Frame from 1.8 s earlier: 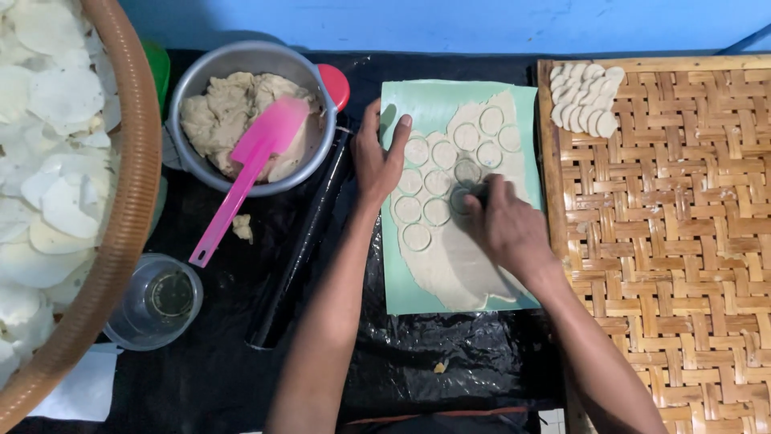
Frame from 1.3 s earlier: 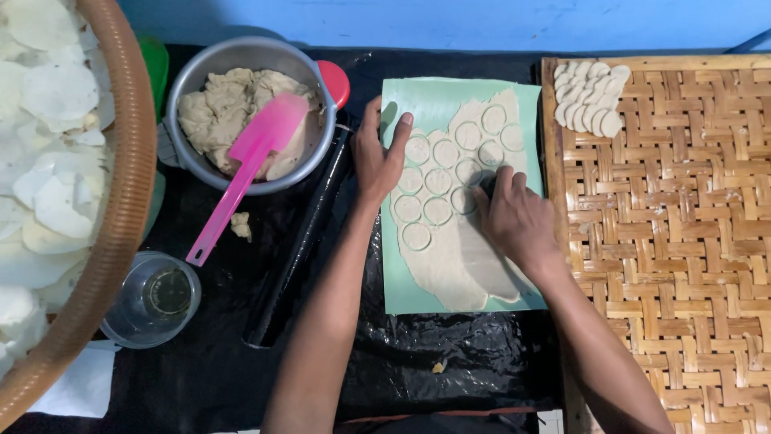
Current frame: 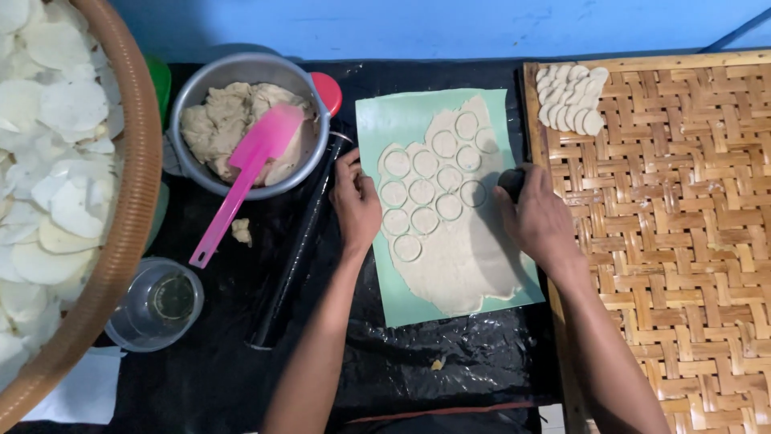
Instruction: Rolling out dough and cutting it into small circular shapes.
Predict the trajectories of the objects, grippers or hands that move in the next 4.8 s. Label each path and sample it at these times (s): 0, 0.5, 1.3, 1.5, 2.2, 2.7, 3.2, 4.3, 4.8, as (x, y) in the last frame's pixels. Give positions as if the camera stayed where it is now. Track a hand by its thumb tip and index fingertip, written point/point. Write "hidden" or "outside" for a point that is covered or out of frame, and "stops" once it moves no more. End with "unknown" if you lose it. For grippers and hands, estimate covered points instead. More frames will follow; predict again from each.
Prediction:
small dark round dough cutter: (511, 182) (492, 165) (491, 165) (527, 168) (429, 228) (412, 226) (412, 228) (431, 205) (432, 202)
green plastic mat with rolled dough: (446, 205) (443, 203) (444, 202) (444, 207) (447, 159) (443, 156) (445, 158) stops
left hand: (364, 177)/(361, 149) (361, 175)/(360, 149) (363, 174)/(363, 147) (361, 174)/(360, 149) (365, 130)/(365, 100) (365, 131)/(362, 102) (365, 132)/(363, 102) stops
right hand: (499, 188)/(528, 170) (476, 167)/(504, 162) (479, 166)/(506, 162) (512, 168)/(528, 169) (419, 240)/(441, 216) (398, 232)/(427, 217) (402, 237)/(421, 213) (418, 212)/(441, 196) (417, 213)/(444, 198)

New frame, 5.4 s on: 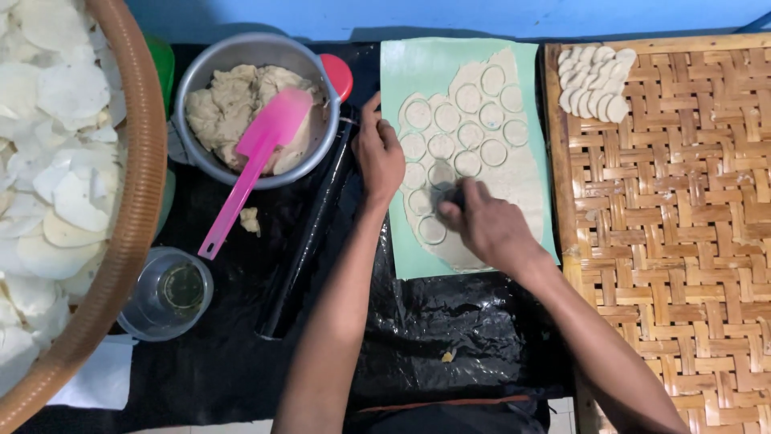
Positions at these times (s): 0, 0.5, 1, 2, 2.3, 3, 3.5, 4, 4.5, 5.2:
small dark round dough cutter: (452, 198) (476, 188) (474, 190) (477, 188) (527, 186) (476, 186) (476, 183) (479, 186) (496, 166) (494, 170)
green plastic mat with rolled dough: (465, 157) (467, 160) (470, 159) (476, 157) (461, 164) (438, 175) (436, 171) (441, 176) stops
left hand: (382, 125)/(383, 94) (384, 126)/(384, 93) (387, 126)/(388, 95) (400, 163)/(387, 123) (396, 204)/(370, 157) (364, 214)/(356, 178) stops
right hand: (445, 205)/(466, 191) (461, 199)/(489, 181) (460, 197)/(487, 187) (463, 189)/(491, 183) (515, 187)/(536, 183) (459, 193)/(491, 185) (459, 191)/(490, 185) (467, 189)/(496, 186) (480, 170)/(511, 163) (478, 175)/(509, 166)

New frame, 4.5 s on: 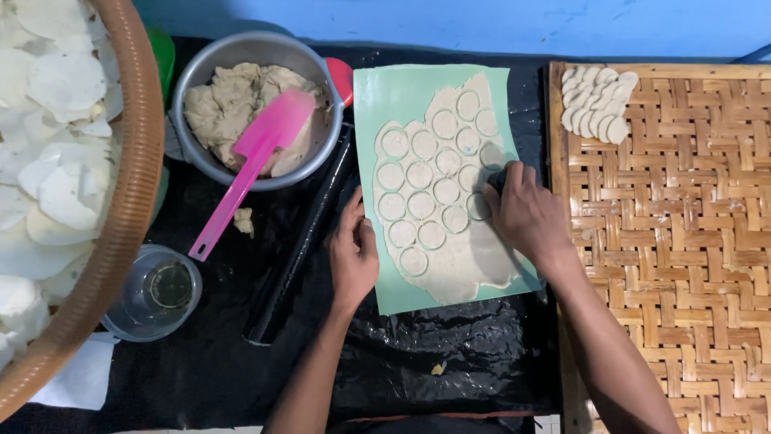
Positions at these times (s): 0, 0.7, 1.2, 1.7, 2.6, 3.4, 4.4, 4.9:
small dark round dough cutter: (498, 181) (494, 185) (549, 207) (469, 235) (438, 234) (454, 210) (471, 210) (482, 201)
green plastic mat with rolled dough: (443, 187) (440, 190) (447, 197) (454, 150) stops
left hand: (366, 224)/(359, 185) (366, 226)/(361, 190) (380, 232)/(367, 190) (378, 182)/(369, 148) (377, 185)/(371, 146) stops
right hand: (482, 184)/(512, 178) (479, 189)/(510, 181) (534, 208)/(557, 203) (458, 242)/(484, 223) (423, 245)/(449, 227) (436, 217)/(465, 203) (457, 212)/(483, 199) (466, 204)/(497, 199)

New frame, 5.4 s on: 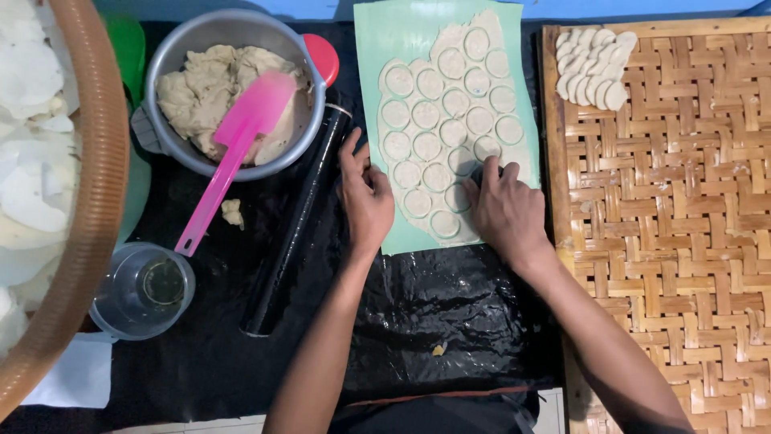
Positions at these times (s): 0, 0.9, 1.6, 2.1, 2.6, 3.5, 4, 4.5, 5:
small dark round dough cutter: (481, 176) (518, 167) (507, 166) (515, 167) (507, 210) (465, 218) (511, 202) (494, 201) (491, 207)
right hand: (464, 183)/(495, 169) (501, 174)/(532, 156) (490, 174)/(521, 169) (503, 169)/(530, 167) (494, 217)/(522, 197) (452, 225)/(478, 207) (497, 206)/(521, 196) (478, 205)/(511, 204) (479, 210)/(510, 198)

